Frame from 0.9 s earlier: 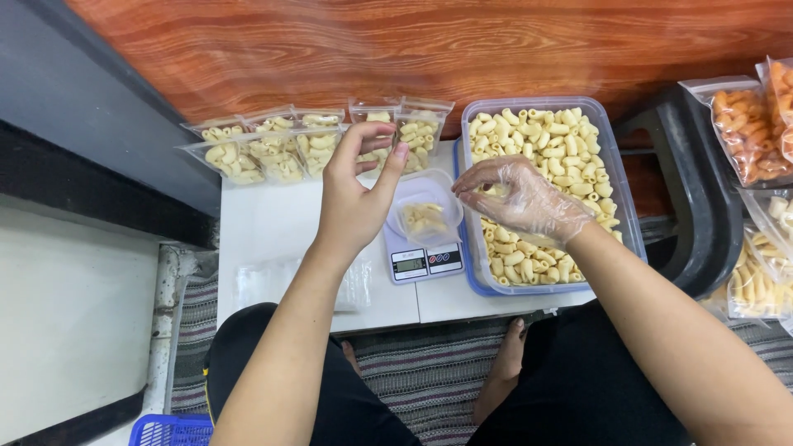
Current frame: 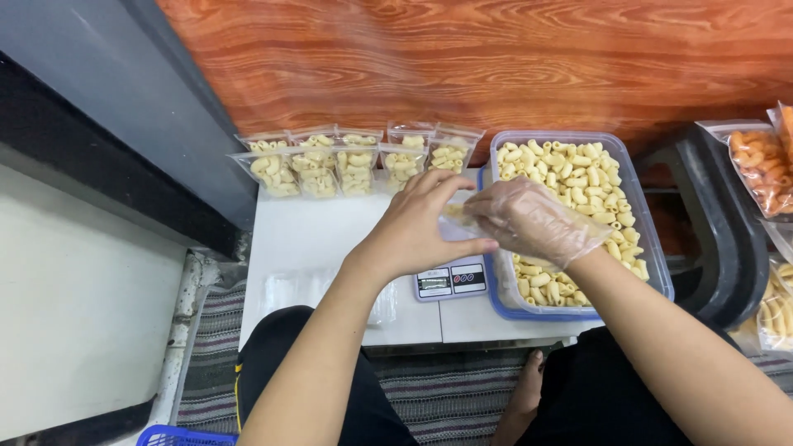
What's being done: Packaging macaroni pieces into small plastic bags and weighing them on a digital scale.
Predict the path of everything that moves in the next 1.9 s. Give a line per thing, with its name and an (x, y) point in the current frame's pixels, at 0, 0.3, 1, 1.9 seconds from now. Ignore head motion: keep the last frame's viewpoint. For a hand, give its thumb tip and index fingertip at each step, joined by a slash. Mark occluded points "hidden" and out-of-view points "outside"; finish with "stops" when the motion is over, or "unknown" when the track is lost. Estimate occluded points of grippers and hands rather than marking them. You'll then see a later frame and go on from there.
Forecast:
small clear zip bag of macaroni: (461, 221) (465, 207) (465, 242) (450, 261)
left hand: (490, 247)/(473, 190) (486, 232)/(481, 184) (472, 188)/(473, 191) (473, 204)/(477, 211)
right hand: (480, 222)/(475, 223) (496, 202)/(484, 191) (492, 203)/(490, 199) (508, 215)/(509, 225)

